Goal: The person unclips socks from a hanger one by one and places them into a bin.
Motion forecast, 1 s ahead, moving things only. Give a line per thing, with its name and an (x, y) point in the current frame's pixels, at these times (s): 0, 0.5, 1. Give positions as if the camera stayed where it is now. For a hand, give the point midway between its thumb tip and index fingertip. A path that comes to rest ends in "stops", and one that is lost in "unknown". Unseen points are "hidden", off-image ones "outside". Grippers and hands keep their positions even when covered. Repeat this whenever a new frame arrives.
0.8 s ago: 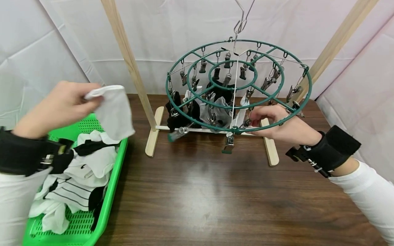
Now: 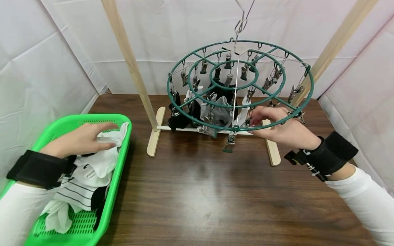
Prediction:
left hand: (123, 136) (174, 126) unknown
right hand: (249, 127) (243, 136) unknown

